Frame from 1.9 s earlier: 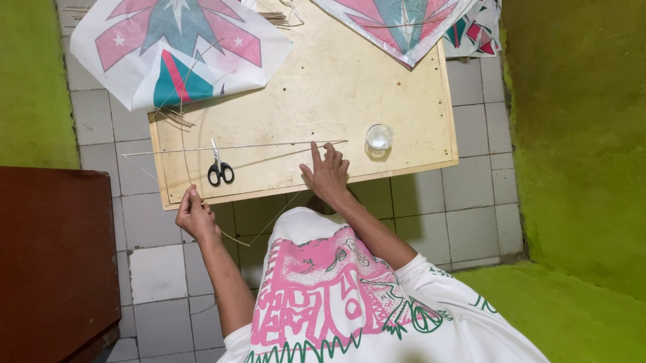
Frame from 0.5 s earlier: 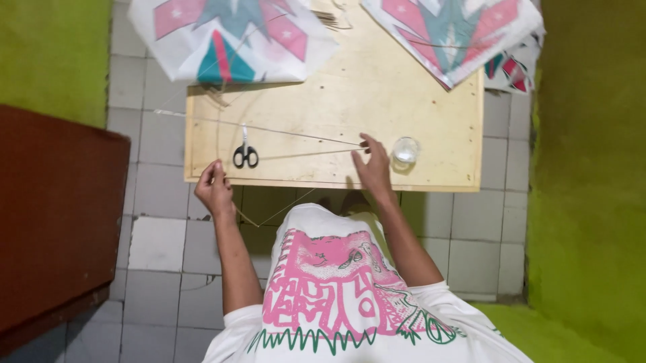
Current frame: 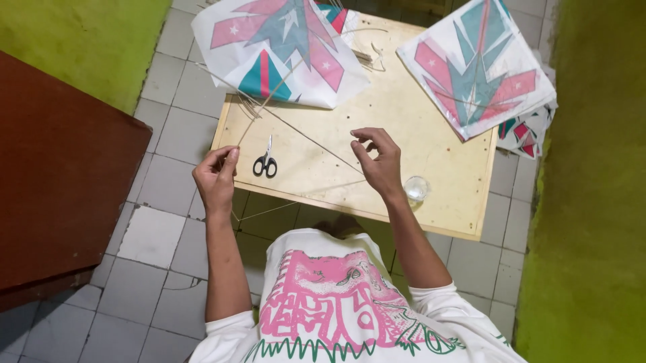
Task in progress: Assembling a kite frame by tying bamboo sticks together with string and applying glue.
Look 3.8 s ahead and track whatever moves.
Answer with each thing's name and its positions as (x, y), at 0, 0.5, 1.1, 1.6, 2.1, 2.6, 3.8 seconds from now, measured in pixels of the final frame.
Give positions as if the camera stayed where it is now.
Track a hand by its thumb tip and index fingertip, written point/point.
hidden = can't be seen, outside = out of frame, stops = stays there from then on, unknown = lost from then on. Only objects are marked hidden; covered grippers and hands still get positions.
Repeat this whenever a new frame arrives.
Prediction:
bamboo kite frame with string: (262, 106) (270, 81) (280, 107) (285, 106) (294, 127) (304, 120) (318, 131)
small clear glue cup: (416, 190) (416, 190) (416, 190) (425, 182) (432, 179) (430, 180) (447, 170)
left hand: (236, 150)/(234, 146) (252, 131)/(253, 128) (278, 147)/(280, 147) (297, 150)/(291, 144) (316, 164)/(310, 158) (323, 158)/(316, 152) (347, 166)/(338, 161)
right hand: (352, 142)/(352, 132) (366, 113)/(367, 101) (409, 202)/(445, 166) (418, 192)/(442, 166) (433, 192)/(439, 173) (421, 191)/(428, 187) (389, 191)/(398, 174)

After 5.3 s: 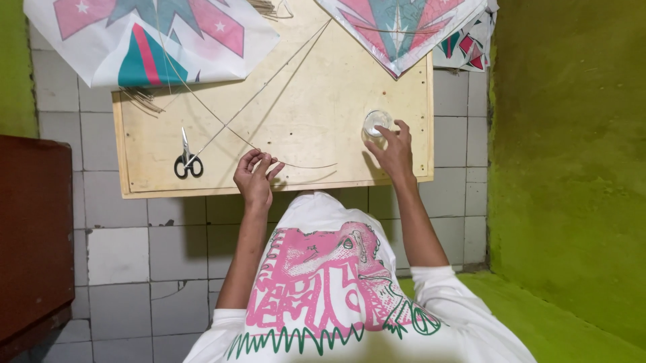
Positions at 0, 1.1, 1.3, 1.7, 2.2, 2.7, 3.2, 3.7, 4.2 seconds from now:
right hand: (367, 144)/(377, 127) (323, 179)/(326, 158) (318, 182)/(322, 162) (318, 180)/(325, 158) (314, 180)/(323, 162) (338, 182)/(341, 166) (335, 181)/(322, 163) (344, 190)/(339, 163) (355, 183)/(345, 158)

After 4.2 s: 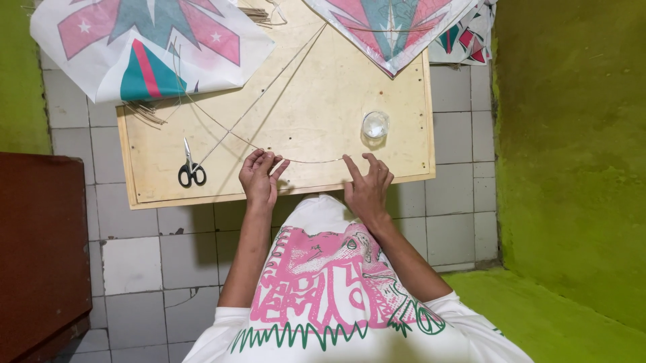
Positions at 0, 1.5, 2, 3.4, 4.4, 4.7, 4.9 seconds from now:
right hand: (355, 183)/(344, 159) (351, 185)/(340, 162) (352, 180)/(335, 166) (360, 187)/(353, 157) (361, 184)/(356, 153) (346, 190)/(341, 154) (334, 192)/(321, 158)

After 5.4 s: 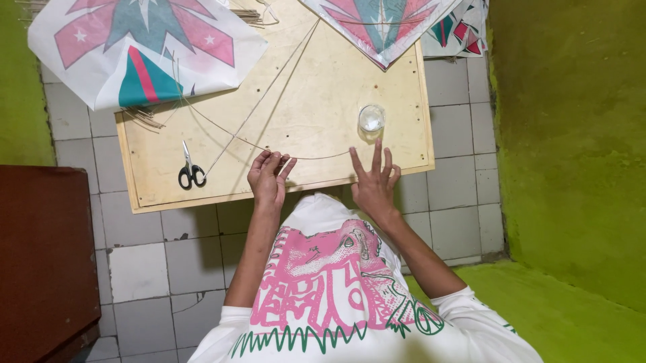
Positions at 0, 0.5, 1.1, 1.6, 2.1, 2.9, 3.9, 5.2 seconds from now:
bamboo kite frame with string: (234, 136) (234, 139) (233, 140) (232, 141) (233, 140) (236, 142) (227, 146) (164, 129)
right hand: (361, 184)/(348, 151) (346, 191)/(353, 148) (336, 183)/(335, 150) (348, 176)/(353, 140) (350, 174)/(364, 135) (326, 179)/(310, 161) (357, 175)/(341, 156) (364, 137)/(371, 127)

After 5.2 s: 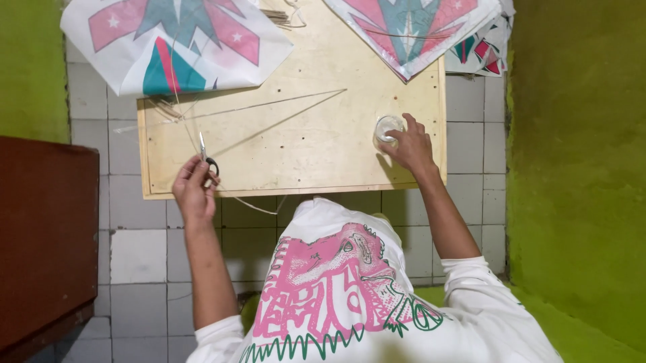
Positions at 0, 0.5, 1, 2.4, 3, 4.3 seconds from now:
bamboo kite frame with string: (184, 119) (170, 98) (182, 65) (263, 73) (269, 89) (243, 85)
left hand: (205, 165)/(198, 159) (172, 154)/(166, 143) (167, 126)/(142, 101) (195, 94)/(160, 29) (202, 97)/(181, 37) (295, 103)/(293, 100)
right hand: (378, 145)/(386, 135) (382, 144)/(388, 131) (346, 119)/(352, 102) (326, 64)/(337, 47) (325, 92)/(333, 76) (357, 126)/(367, 109)

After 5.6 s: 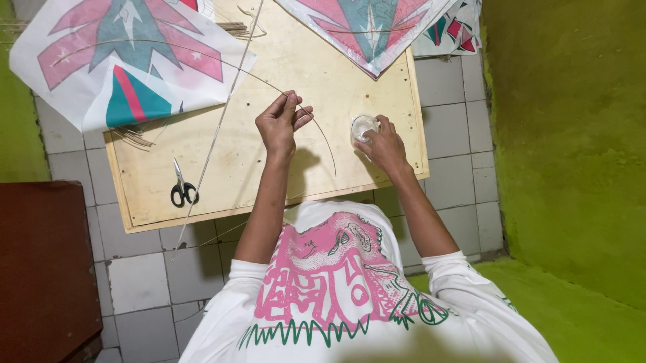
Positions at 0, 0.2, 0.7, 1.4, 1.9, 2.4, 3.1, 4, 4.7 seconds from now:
bamboo kite frame with string: (240, 70) (240, 71) (238, 75) (228, 75) (226, 75) (226, 74) (220, 69) (223, 80) (223, 76)
left hand: (294, 95)/(291, 92) (294, 96)/(292, 92) (294, 100)/(291, 96) (285, 101)/(285, 98) (284, 102)/(284, 99) (282, 100)/(282, 98) (279, 96)/(278, 93) (280, 106)/(278, 103) (279, 103)/(278, 100)
right hand: (357, 146)/(366, 137) (357, 144)/(365, 135) (357, 151)/(367, 133) (344, 175)/(327, 170) (344, 183)/(325, 181) (353, 177)/(330, 166) (350, 173)/(328, 169) (354, 150)/(364, 132) (357, 155)/(358, 137)

